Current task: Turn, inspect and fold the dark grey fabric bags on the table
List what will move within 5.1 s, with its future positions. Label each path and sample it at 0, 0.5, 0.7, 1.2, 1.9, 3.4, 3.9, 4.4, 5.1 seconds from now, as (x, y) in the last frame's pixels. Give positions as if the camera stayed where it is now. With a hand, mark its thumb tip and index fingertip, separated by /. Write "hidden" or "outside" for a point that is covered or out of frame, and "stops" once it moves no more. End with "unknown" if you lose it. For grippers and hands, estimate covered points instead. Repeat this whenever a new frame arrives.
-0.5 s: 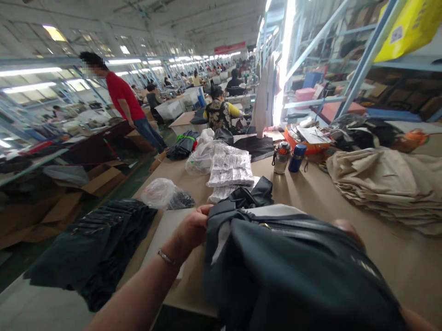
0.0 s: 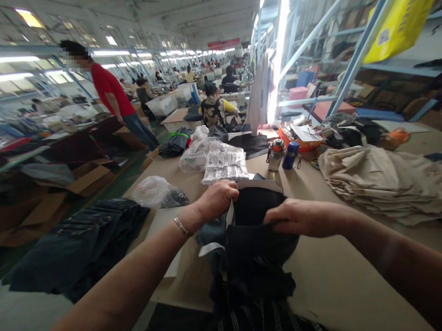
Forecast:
dark grey fabric bag: (259, 230) (327, 240) (345, 256) (333, 254) (333, 254) (333, 254) (333, 254) hidden hidden
dark grey fabric bag: hidden (224, 227) (229, 223) (221, 228) (158, 229) (235, 278) hidden (333, 269) (364, 258)
dark grey fabric bag: hidden hidden hidden hidden hidden hidden hidden (247, 240) (237, 246)
left hand: (234, 201)/(236, 208) (221, 202)/(222, 195) (210, 227)/(206, 225) (256, 270)/(258, 265) (230, 254)/(233, 246) (221, 221)/(218, 223) (260, 210)/(260, 213) (228, 233)/(228, 235) (218, 247)/(222, 249)
right hand: (279, 229)/(277, 233) (350, 220)/(348, 207) (350, 238)/(348, 227) (259, 210)/(258, 206) (228, 200)/(232, 201) unknown

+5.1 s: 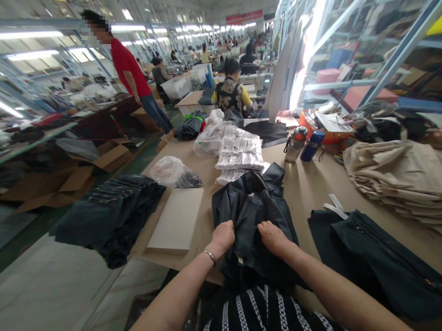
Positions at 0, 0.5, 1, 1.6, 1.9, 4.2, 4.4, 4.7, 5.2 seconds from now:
dark grey fabric bag: (249, 230) (257, 230) (325, 253) (312, 268) (317, 265) (349, 231) hidden hidden (416, 251)
left hand: (230, 228)/(233, 231) (240, 236)/(243, 235) (262, 220)/(263, 218) (298, 247)/(290, 240) (294, 229)/(289, 225) (255, 193)/(261, 199) (273, 188)/(276, 191) (306, 193)/(307, 194) (258, 229)/(258, 229)
right hand: (264, 233)/(259, 232) (271, 236)/(269, 238) (353, 213)/(346, 213) (317, 263)/(312, 269) (331, 284)/(314, 292) unknown

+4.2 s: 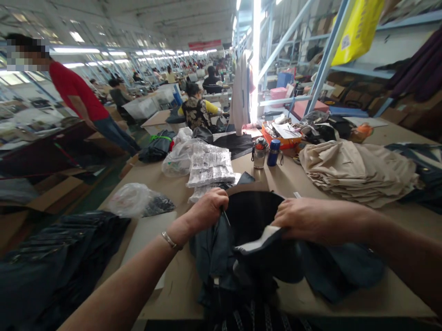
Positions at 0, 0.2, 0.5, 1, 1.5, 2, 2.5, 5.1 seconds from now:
dark grey fabric bag: (262, 237) hidden hidden (300, 247) (315, 251) (315, 251) (315, 251) hidden
dark grey fabric bag: hidden hidden hidden (232, 241) (229, 250) (241, 238) (258, 232) hidden
left hand: (220, 210)/(225, 215) (233, 202)/(235, 205) (256, 202)/(259, 203) (233, 244)/(233, 244) (202, 245)/(205, 233) (237, 231)/(237, 235) (239, 230)/(242, 232) (233, 219)/(235, 220)

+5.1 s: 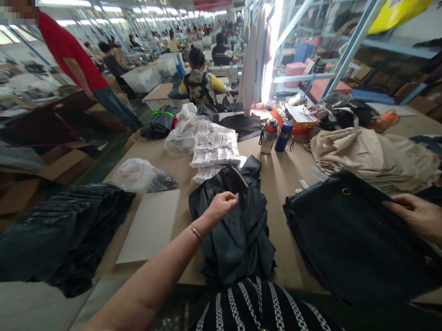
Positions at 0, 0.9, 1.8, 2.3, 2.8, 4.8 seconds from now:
dark grey fabric bag: (235, 230) (228, 230) (210, 227) (225, 201) (215, 214) (289, 223)
left hand: (238, 201)/(239, 202) (218, 228)/(218, 228) (186, 219)/(189, 217) (221, 216)/(225, 213) (238, 218)/(240, 215) (258, 189)/(260, 181)

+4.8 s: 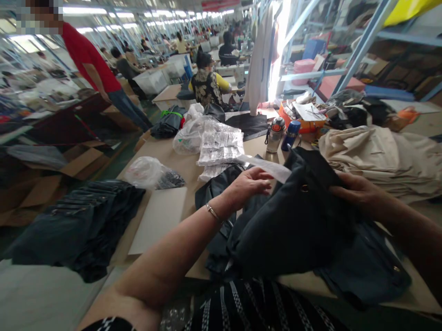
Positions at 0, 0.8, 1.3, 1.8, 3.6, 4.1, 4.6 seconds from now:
dark grey fabric bag: (294, 221) (350, 237) (350, 237) (350, 237) (350, 237) hidden hidden
dark grey fabric bag: hidden (242, 232) (252, 226) (243, 198) (268, 233) (346, 239) (364, 238)
left hand: (263, 187)/(265, 179) (241, 218)/(240, 218) (247, 204)/(252, 206) (244, 199)/(241, 197) (283, 190)/(279, 188) (241, 218)/(240, 218) (260, 223)/(254, 223)
right hand: (331, 190)/(322, 187) (249, 220)/(247, 221) (281, 199)/(271, 186) (261, 207)/(266, 210) (282, 196)/(284, 196) (324, 214)/(321, 211) (259, 226)/(265, 231)

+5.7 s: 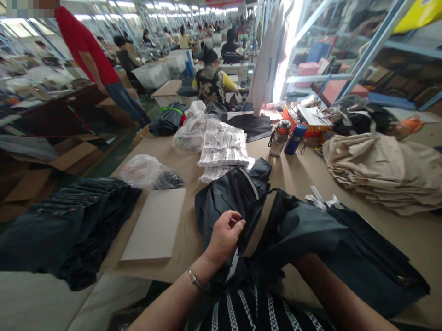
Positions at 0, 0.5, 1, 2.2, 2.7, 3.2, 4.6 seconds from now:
dark grey fabric bag: (287, 234) (305, 259) (286, 242) (280, 240) (269, 226) (273, 238) (373, 253)
dark grey fabric bag: hidden hidden hidden (234, 199) hidden hidden (247, 212)
left hand: (247, 224)/(245, 224) (251, 221)/(255, 230) (246, 196)/(246, 195) (283, 257)/(290, 248) (242, 195)/(242, 198) (280, 198)/(281, 198) (253, 205)/(252, 203)

